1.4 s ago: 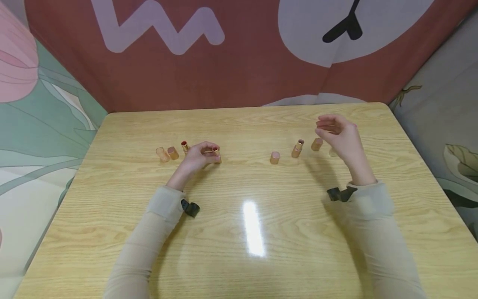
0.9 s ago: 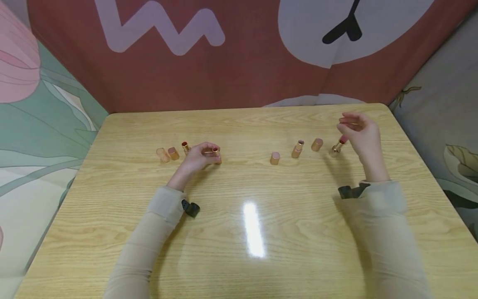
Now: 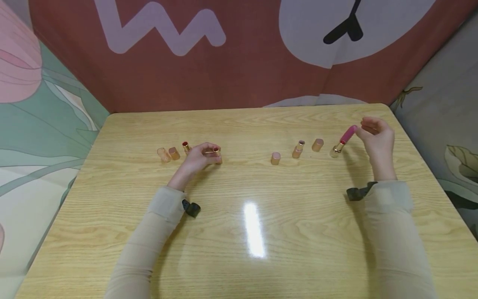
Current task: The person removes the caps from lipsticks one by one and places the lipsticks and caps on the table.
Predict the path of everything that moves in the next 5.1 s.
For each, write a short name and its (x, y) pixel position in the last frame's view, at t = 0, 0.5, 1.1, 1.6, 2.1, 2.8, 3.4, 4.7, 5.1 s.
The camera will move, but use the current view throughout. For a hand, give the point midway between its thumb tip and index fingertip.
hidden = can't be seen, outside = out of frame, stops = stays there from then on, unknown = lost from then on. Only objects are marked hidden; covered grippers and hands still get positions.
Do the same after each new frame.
pink lipstick body: (344, 139) (344, 139) (344, 139) (345, 139) (345, 138) (338, 128) (319, 124) (269, 151) (262, 157)
pink lipstick cap: (351, 130) (351, 130) (352, 131) (353, 131) (356, 132) (354, 123) (337, 115) (280, 140) (272, 146)
left hand: (222, 153) (222, 153) (222, 153) (222, 153) (223, 153) (221, 142) (212, 128) (250, 146) (258, 155)
right hand: (361, 122) (356, 126) (354, 127) (355, 130) (360, 130) (361, 119) (343, 112) (284, 137) (275, 142)

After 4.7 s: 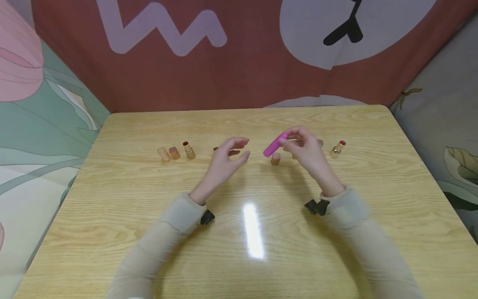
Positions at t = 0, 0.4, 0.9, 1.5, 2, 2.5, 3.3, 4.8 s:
pink lipstick body: (269, 151) (262, 158) (259, 161) (258, 157) (258, 158) (257, 159) (259, 161) (245, 148)
pink lipstick cap: (280, 140) (272, 146) (266, 148) (262, 146) (264, 148) (266, 149) (270, 147) (279, 140)
left hand: (251, 147) (258, 155) (261, 159) (262, 159) (263, 159) (263, 161) (264, 162) (249, 150)
right hand: (284, 137) (275, 142) (269, 145) (264, 145) (265, 150) (266, 151) (270, 149) (280, 139)

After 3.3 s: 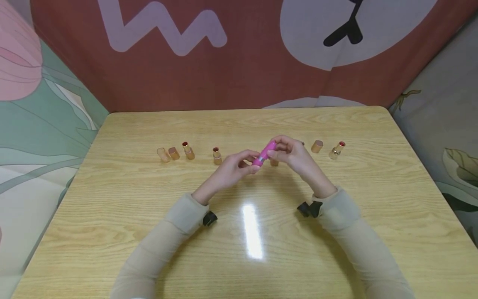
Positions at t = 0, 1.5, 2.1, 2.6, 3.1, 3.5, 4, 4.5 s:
pink lipstick body: (258, 162) (245, 149) (231, 144) (214, 140) (195, 139) (181, 137) (164, 137) (152, 139)
pink lipstick cap: (270, 148) (279, 141) (283, 142) (284, 142) (295, 139) (309, 133) (328, 127) (342, 126)
left hand: (263, 163) (248, 151) (234, 145) (218, 142) (198, 138) (186, 137) (168, 136) (155, 138)
right hand: (270, 150) (280, 139) (283, 140) (286, 139) (297, 136) (310, 132) (328, 125) (342, 123)

